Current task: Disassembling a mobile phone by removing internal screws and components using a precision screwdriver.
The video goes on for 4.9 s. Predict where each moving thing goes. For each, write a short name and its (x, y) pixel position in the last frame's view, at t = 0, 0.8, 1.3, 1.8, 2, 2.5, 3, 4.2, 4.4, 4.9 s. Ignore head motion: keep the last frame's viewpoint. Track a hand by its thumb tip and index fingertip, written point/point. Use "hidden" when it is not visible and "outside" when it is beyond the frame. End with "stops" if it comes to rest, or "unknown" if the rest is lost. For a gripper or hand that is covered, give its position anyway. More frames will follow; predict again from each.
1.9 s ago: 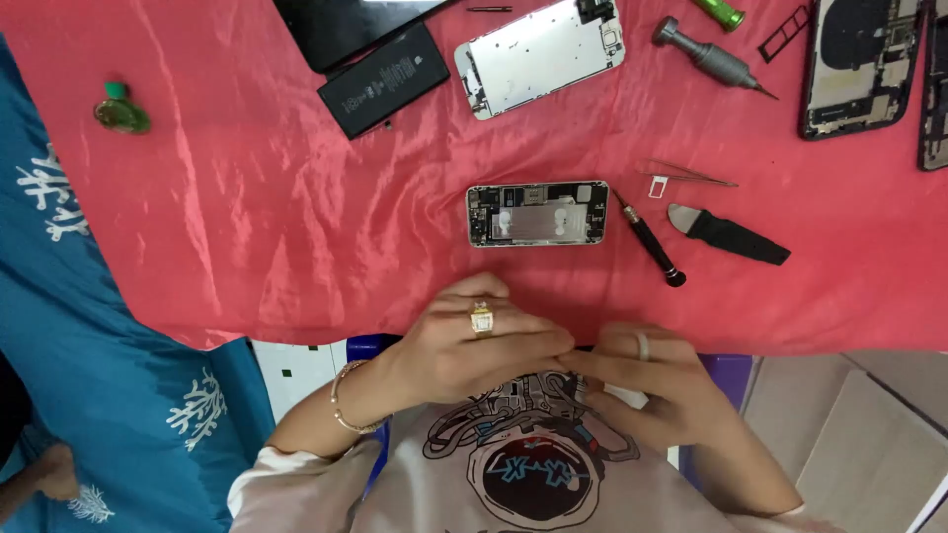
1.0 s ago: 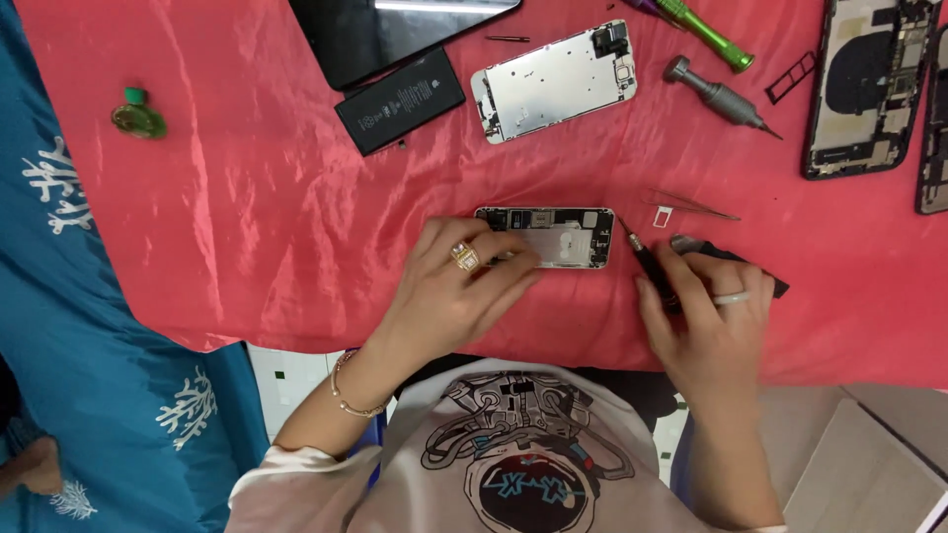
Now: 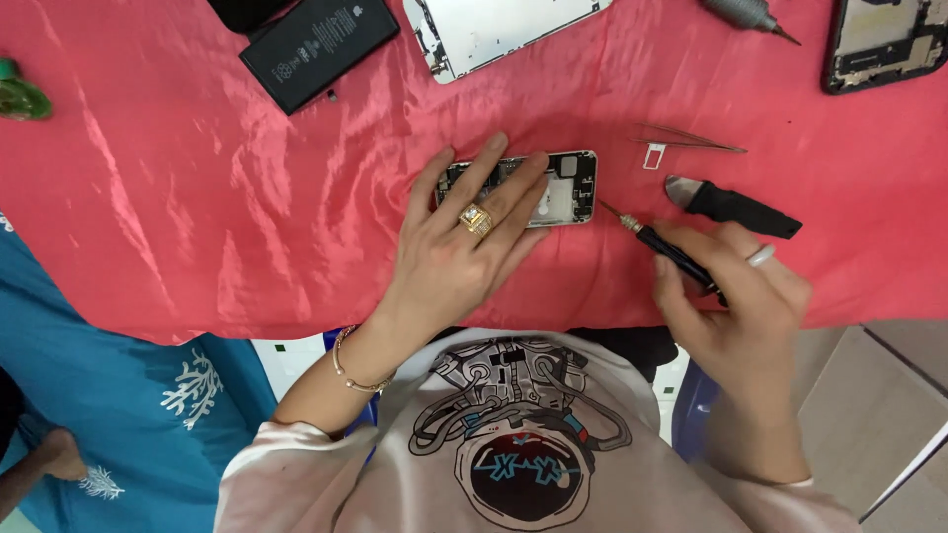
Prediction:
open silver phone chassis: (515, 190) (515, 191) (516, 191) (515, 191) (514, 192) (515, 203) (515, 216) (510, 219) stops
black precision screwdriver: (670, 252) (663, 254) (667, 256) (667, 258) (667, 258) (662, 261) (644, 256) (624, 232) (626, 230) (614, 238)
left hand: (552, 220)/(544, 178) (546, 222)/(534, 177) (546, 221)/(540, 177) (545, 219)/(539, 176) (545, 222)/(539, 179) (550, 235)/(537, 182) (552, 248)/(536, 198) (539, 231)/(543, 179) stops
right hand: (669, 251)/(660, 235) (670, 248)/(659, 235) (674, 250)/(662, 238) (672, 253)/(662, 241) (673, 251)/(663, 239) (667, 249)/(655, 236) (649, 240)/(634, 227) (614, 221)/(661, 247) (623, 221)/(668, 243) (607, 233)/(599, 215)

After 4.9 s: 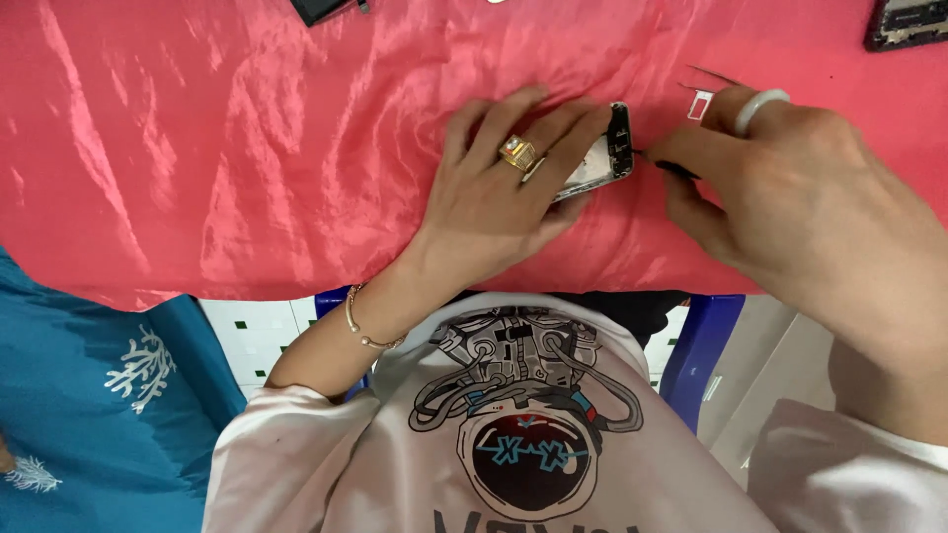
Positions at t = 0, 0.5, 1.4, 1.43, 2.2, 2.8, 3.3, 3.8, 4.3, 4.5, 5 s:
black precision screwdriver: (693, 172) (686, 175) (683, 176) (684, 173) (684, 176) (686, 175) (688, 182) (709, 184) (764, 204) (769, 204) (699, 169)
left hand: (586, 174)/(603, 113) (579, 189)/(567, 124) (575, 186)/(566, 121) (575, 186)/(566, 121) (577, 186)/(569, 116) (577, 184)/(567, 115) (580, 185)/(566, 115) (578, 185)/(567, 118) (577, 192)/(563, 143) (578, 194)/(563, 154) (580, 186)/(573, 143)
right hand: (670, 174)/(662, 154) (647, 161)/(708, 201) (660, 181)/(640, 151) (657, 176)/(656, 156) (684, 184)/(654, 160) (647, 186)/(651, 142) (678, 185)/(649, 162) (683, 181)/(686, 167) (741, 201)/(741, 185) (750, 203)/(751, 181) (665, 163)/(671, 157)

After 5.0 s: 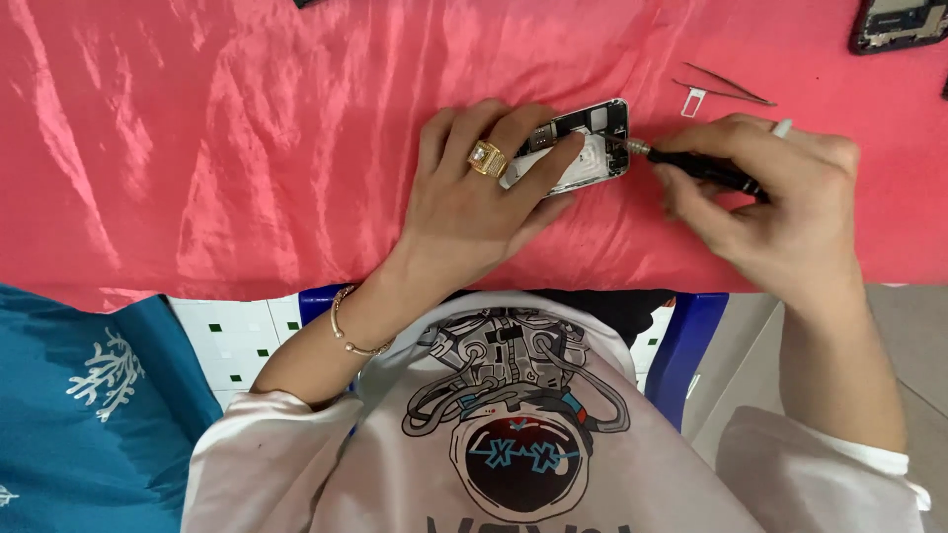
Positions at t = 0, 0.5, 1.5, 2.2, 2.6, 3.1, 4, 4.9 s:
black precision screwdriver: (696, 164) (678, 166) (671, 165) (671, 166) (666, 165) (640, 157) (628, 145) (627, 150)
left hand: (578, 181)/(572, 136) (575, 178)/(566, 138) (575, 179)/(566, 138) (574, 179)/(569, 139) (576, 180)/(569, 139) (574, 187)/(569, 141) (563, 178)/(552, 142) (562, 177)/(549, 151)
right hand: (662, 159)/(669, 152) (653, 159)/(652, 154) (648, 160)/(637, 139) (647, 159)/(640, 141) (642, 159)/(638, 137) (623, 151)/(663, 156) (609, 162)/(679, 142) (625, 150)/(674, 146)

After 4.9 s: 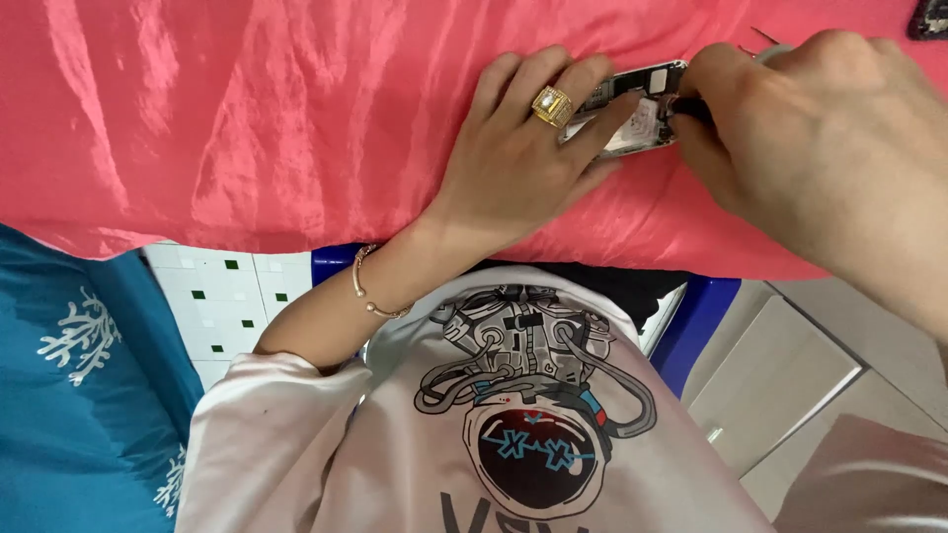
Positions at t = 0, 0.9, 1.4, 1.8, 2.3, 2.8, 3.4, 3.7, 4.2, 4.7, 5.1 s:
open silver phone chassis: (612, 116) (611, 118) (612, 112) (612, 112) (610, 111) (618, 103) (620, 101) (622, 102) (621, 102) (633, 88) (629, 94)
black precision screwdriver: (696, 110) (696, 108) (698, 108) (708, 102) (712, 128) (794, 115) (784, 103) (786, 97) (778, 96) (785, 124) (788, 154)
left hand: (632, 132)/(625, 100) (628, 142)/(625, 103) (635, 137)/(629, 100) (636, 145)/(643, 88) (633, 140)/(639, 89) (651, 130)/(654, 78) (652, 108)/(671, 94) (657, 108)/(651, 114) (657, 111)/(641, 99) (677, 111)/(676, 67) (716, 118)/(709, 104)
right hand: (695, 110)/(749, 108) (692, 106)/(760, 112) (692, 118)/(755, 104) (700, 132)/(745, 110) (685, 126)/(772, 139) (754, 114)/(768, 102) (745, 104)/(770, 96) (739, 92)/(764, 90) (733, 95)/(759, 88) (746, 127)/(776, 107) (752, 152)/(775, 131)

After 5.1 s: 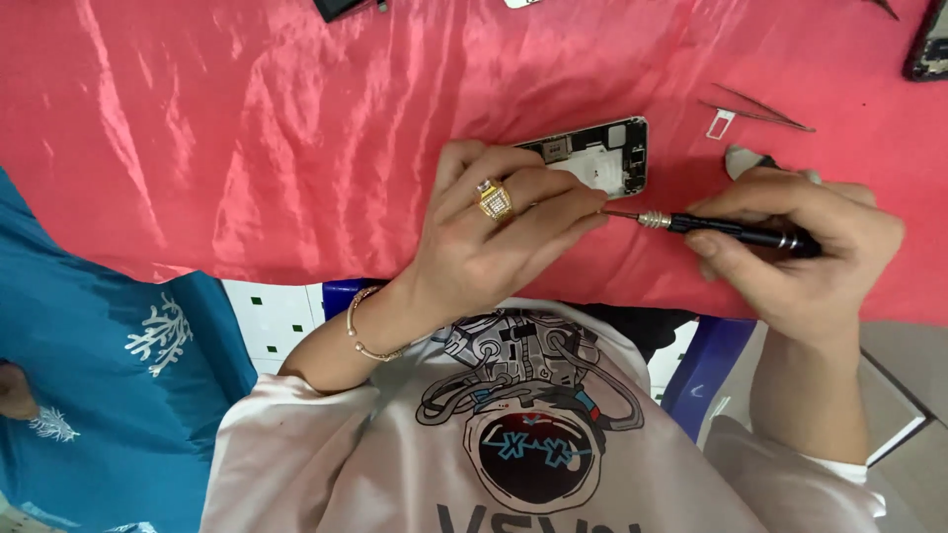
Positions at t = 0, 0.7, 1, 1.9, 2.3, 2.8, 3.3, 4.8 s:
black precision screwdriver: (714, 228) (722, 261) (723, 268) (721, 292) (710, 302) (702, 308) (682, 314) (713, 301)
left hand: (605, 210)/(592, 200) (605, 240)/(605, 228) (604, 240)/(604, 237) (615, 255)/(608, 248) (615, 253)/(607, 244) (613, 251)/(607, 244) (613, 247)/(604, 242) (615, 265)/(612, 253)
right hand: (680, 224)/(702, 205) (686, 249)/(717, 241) (681, 255)/(712, 257) (682, 283)/(703, 272) (677, 285)/(691, 276) (672, 293)/(687, 284) (657, 301)/(677, 284) (687, 290)/(696, 291)

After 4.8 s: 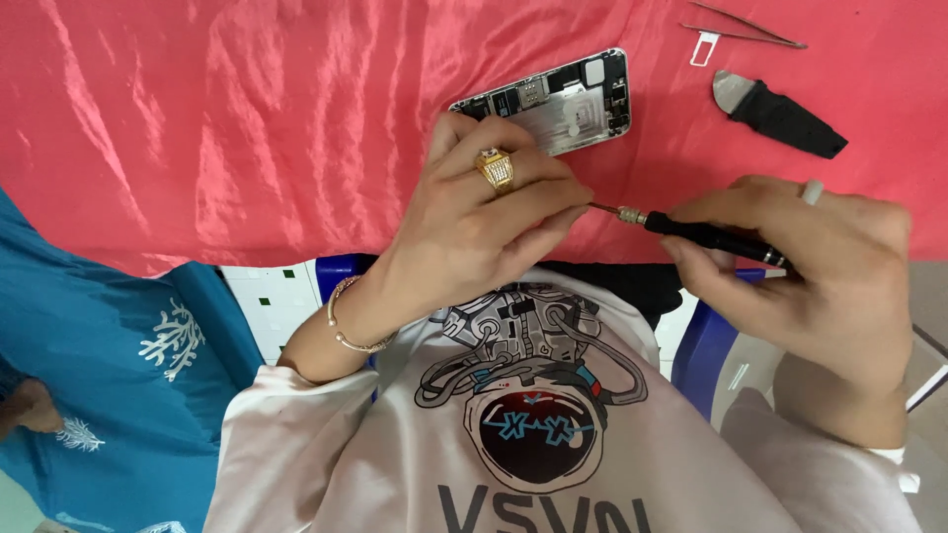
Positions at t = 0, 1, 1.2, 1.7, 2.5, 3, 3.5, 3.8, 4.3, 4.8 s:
open silver phone chassis: (539, 108) (542, 103) (547, 110) (538, 112) (538, 130) (540, 130) (544, 133) (540, 135) (533, 138) (522, 140)
black precision screwdriver: (698, 232) (719, 169) (710, 158) (701, 161) (682, 156) (679, 152) (684, 129) (675, 126) stops
left hand: (589, 201)/(585, 187) (568, 145)/(552, 64) (572, 144)/(547, 73) (549, 130)/(541, 74) (550, 149)/(544, 86) (545, 148)/(543, 88) (550, 155)/(544, 90) (557, 153)/(539, 89) (555, 164)/(536, 92) (539, 165)/(528, 95)
right hand: (670, 224)/(679, 224) (714, 148)/(710, 153) (707, 136)/(695, 137) (699, 144)/(686, 138) (661, 145)/(665, 131) (652, 144)/(662, 127) (647, 127)/(665, 108) (634, 140)/(646, 98) (650, 139)/(674, 104) (627, 157)/(659, 97)

